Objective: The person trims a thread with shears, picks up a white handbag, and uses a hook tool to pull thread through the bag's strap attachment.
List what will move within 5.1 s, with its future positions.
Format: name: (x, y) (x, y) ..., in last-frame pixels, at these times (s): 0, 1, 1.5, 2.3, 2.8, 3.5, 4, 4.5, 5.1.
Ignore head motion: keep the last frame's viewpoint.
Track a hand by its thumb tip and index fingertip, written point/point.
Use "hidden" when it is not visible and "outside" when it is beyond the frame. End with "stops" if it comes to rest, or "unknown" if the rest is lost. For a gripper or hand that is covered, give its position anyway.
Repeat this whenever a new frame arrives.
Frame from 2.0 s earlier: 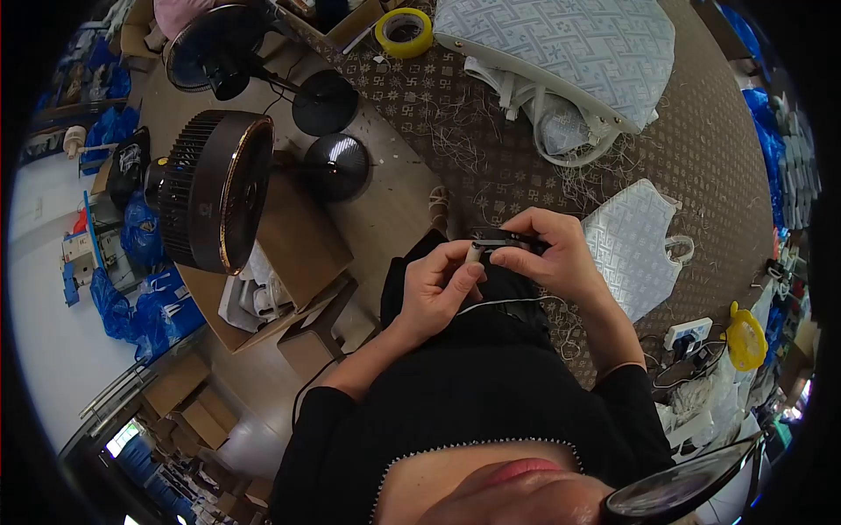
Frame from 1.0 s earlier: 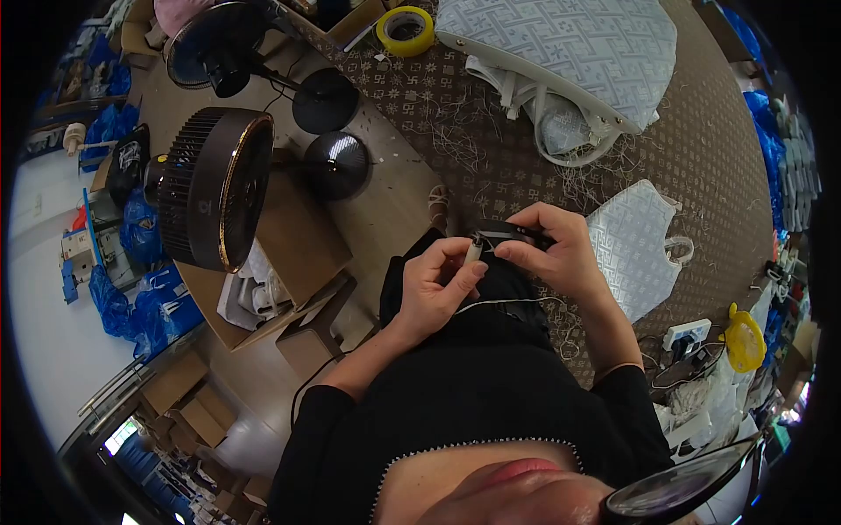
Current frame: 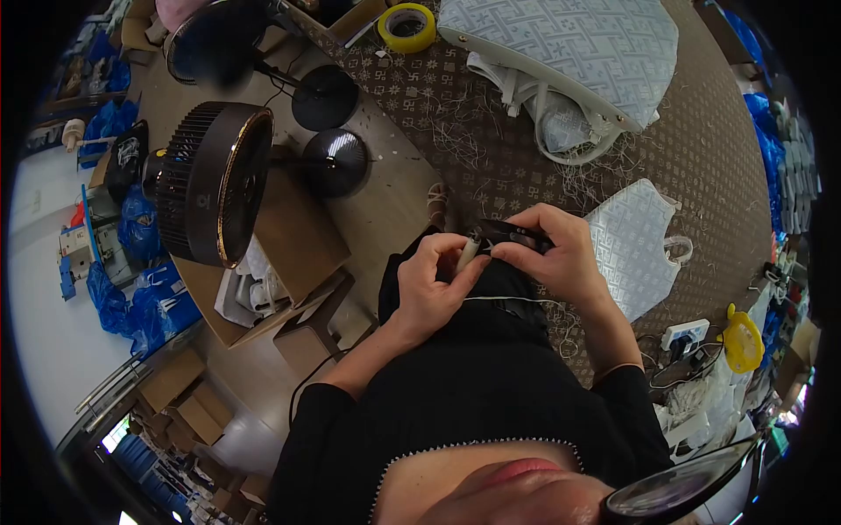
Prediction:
left hand: (483, 263)/(461, 242) (478, 258)/(459, 243) (480, 257)/(460, 242) (478, 258)/(458, 242) (480, 256)/(459, 245) (477, 262)/(464, 244) (467, 261)/(472, 242) (467, 259)/(479, 244) (455, 248)/(488, 261)

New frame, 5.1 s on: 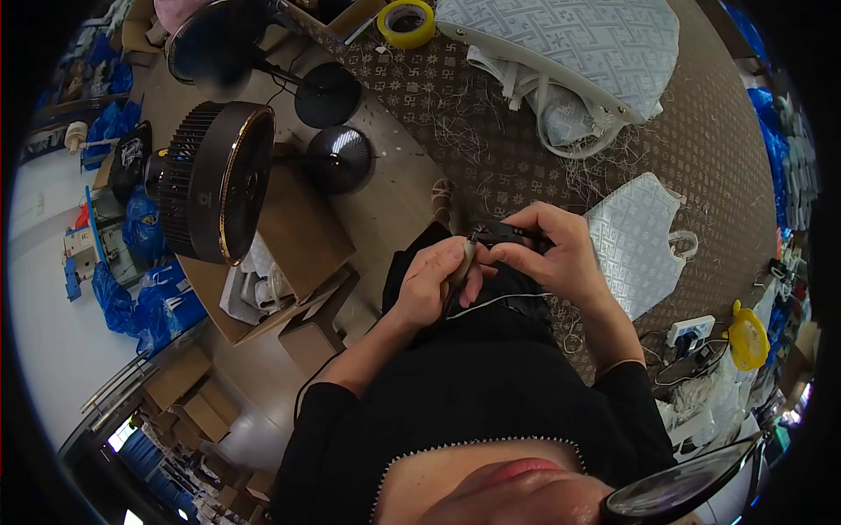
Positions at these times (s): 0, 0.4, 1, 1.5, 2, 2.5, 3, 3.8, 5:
cream and metal pen-like tool: (461, 268) (464, 269) (466, 269) (463, 269) (458, 274) (463, 272) (466, 265) (465, 248) (456, 249)
left hand: (454, 243)/(489, 255) (455, 244)/(489, 259) (452, 243)/(482, 263) (452, 241)/(482, 258) (446, 238)/(478, 263) (451, 240)/(481, 260) (455, 243)/(477, 250) (475, 255)/(467, 238) (476, 251)/(450, 245)

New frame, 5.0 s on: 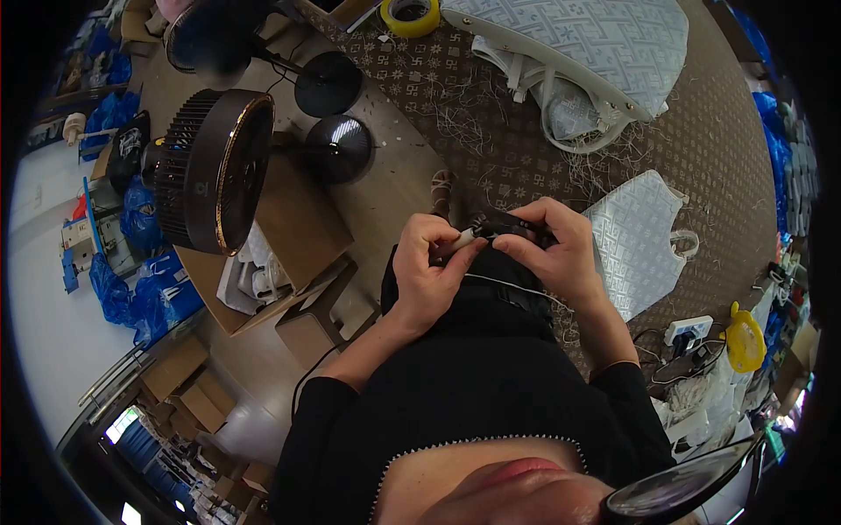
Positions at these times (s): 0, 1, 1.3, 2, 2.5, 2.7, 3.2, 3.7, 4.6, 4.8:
cream and metal pen-like tool: (459, 241) (464, 240) (466, 239) (472, 240) (474, 238) (476, 238) (477, 238) (480, 240) (480, 242) (475, 254)
left hand: (478, 245)/(452, 237) (470, 239)/(456, 237) (471, 239)/(458, 239) (485, 248)/(480, 233) (480, 247)/(480, 235) (477, 242)/(483, 236) (476, 242)/(486, 236) (472, 240)/(491, 238) (471, 238)/(491, 236) (465, 233)/(494, 241)

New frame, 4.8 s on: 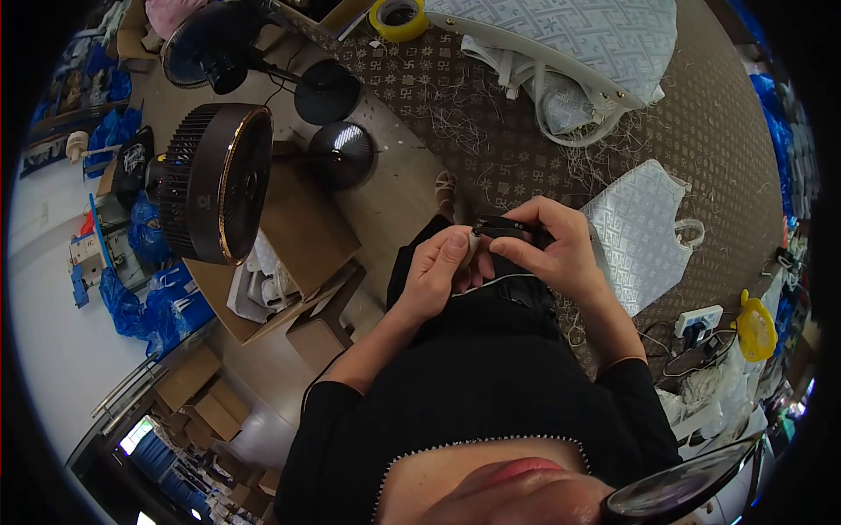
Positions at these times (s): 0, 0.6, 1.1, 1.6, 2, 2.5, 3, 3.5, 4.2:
black thread shears: (511, 228) (512, 227) (504, 160) (390, 17) (401, 8) (397, 4) (397, 4) hidden hidden
cream and metal pen-like tool: (469, 253) (467, 257) (437, 222) (400, 188) (407, 168) (425, 131) (551, 185) (656, 406) (628, 489)
left hand: (457, 233)/(488, 240) (453, 230)/(483, 246) (424, 202)/(449, 212) (396, 179)/(409, 176) (399, 158)/(414, 154) (412, 120)/(420, 114) (534, 166)/(553, 162) (575, 322)/(586, 300) (669, 251)/(679, 235)
right hand: (498, 243)/(511, 223) (496, 244)/(509, 222) (501, 170)/(500, 161) (386, 22)/(394, 15) (398, 11)/outside (473, 128)/(467, 140) (561, 221)/(568, 185) (653, 425)/(667, 397) (621, 502)/(631, 494)

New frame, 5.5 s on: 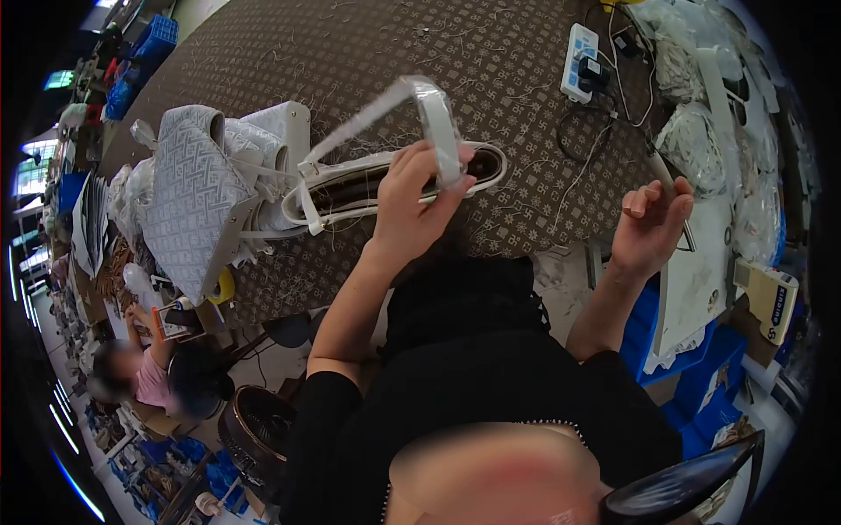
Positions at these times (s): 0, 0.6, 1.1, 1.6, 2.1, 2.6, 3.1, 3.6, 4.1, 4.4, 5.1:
cream and metal pen-like tool: (673, 194) (660, 196) (641, 182) (551, 184) (556, 174) (568, 195) (553, 250) (549, 251) (550, 257) stops
white patterned handbag: (388, 184) (383, 192) (412, 183) (453, 229) (435, 236) (432, 246) (429, 236) (422, 233) (420, 238) stops
left hand: (468, 182)/(464, 159) (402, 276)/(408, 256) (415, 210)/(415, 184) (457, 294)/(457, 261) (481, 260)/(480, 254) (504, 263)/(505, 269) (498, 255)/(503, 260) stops
right hand: (690, 209)/(678, 177) (674, 200)/(666, 177) (657, 183)/(641, 162) (563, 177)/(539, 165) (569, 170)/(546, 152) (578, 196)/(559, 176) (535, 265)/(533, 254) (526, 272)/(525, 255) (524, 276)/(528, 260) stops

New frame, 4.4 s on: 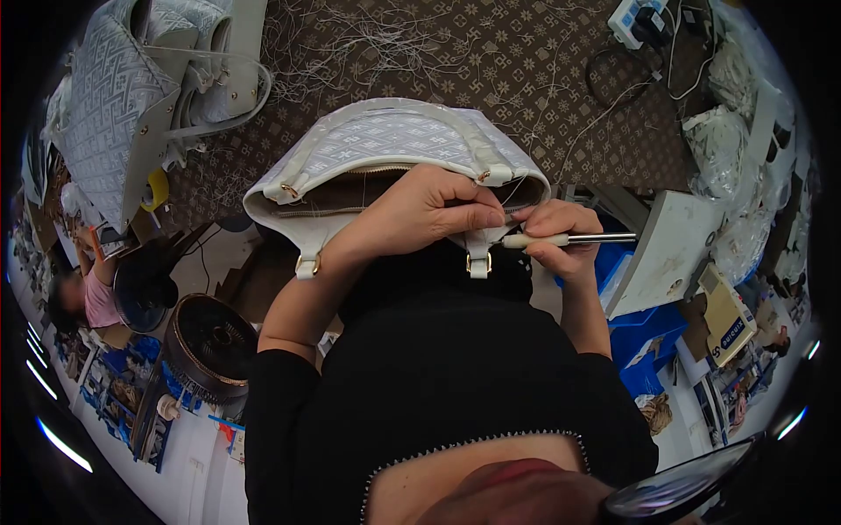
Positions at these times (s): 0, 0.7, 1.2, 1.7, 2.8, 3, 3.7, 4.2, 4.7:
left hand: (498, 217)/(500, 215) (497, 218)/(499, 216) (497, 218)/(499, 217) (497, 218)/(500, 217) (448, 247)/(449, 235) (448, 246)/(448, 235) unknown
right hand: (522, 250)/(533, 232) (520, 253)/(529, 234) (518, 253)/(526, 236) (519, 253)/(526, 236) (530, 232)/(532, 225) (524, 234)/(527, 226) (523, 235)/(526, 225) (527, 230)/(529, 222) (518, 236)/(520, 229)

